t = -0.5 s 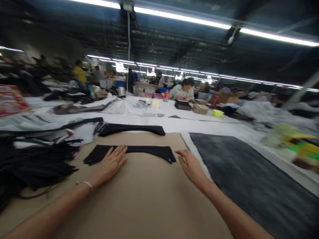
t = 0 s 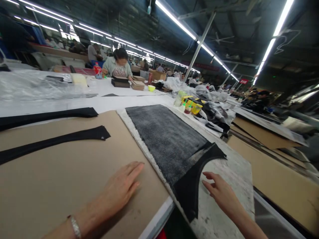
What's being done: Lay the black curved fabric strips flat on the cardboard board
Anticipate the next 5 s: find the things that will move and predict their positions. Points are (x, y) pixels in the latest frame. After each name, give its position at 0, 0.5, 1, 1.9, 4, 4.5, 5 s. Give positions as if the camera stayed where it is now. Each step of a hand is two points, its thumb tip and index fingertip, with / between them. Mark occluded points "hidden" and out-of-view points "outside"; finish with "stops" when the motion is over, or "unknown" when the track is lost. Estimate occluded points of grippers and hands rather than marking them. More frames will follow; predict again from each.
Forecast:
black curved fabric strip: (194, 173) (194, 173) (197, 173) (235, 157) hidden (167, 82) (41, 235)
left hand: (138, 180)/(144, 166) (171, 205)/(183, 190) (176, 214)/(189, 207) (201, 181)/(201, 184) (214, 160)/(213, 160) (157, 126)/(171, 138) unknown
right hand: (204, 178)/(202, 174) (206, 190)/(203, 180) (204, 199)/(195, 195) (267, 156)/(266, 163) unknown

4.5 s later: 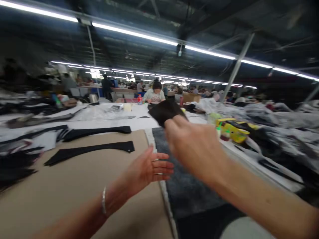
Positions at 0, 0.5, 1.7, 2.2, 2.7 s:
black curved fabric strip: (166, 113) (68, 207) (90, 204) (104, 204) (103, 210)
left hand: (154, 147)/(168, 160) outside unknown
right hand: (168, 130)/(168, 133) outside (122, 205)/(125, 192) (122, 213)/(127, 204) (121, 215)/(126, 205)

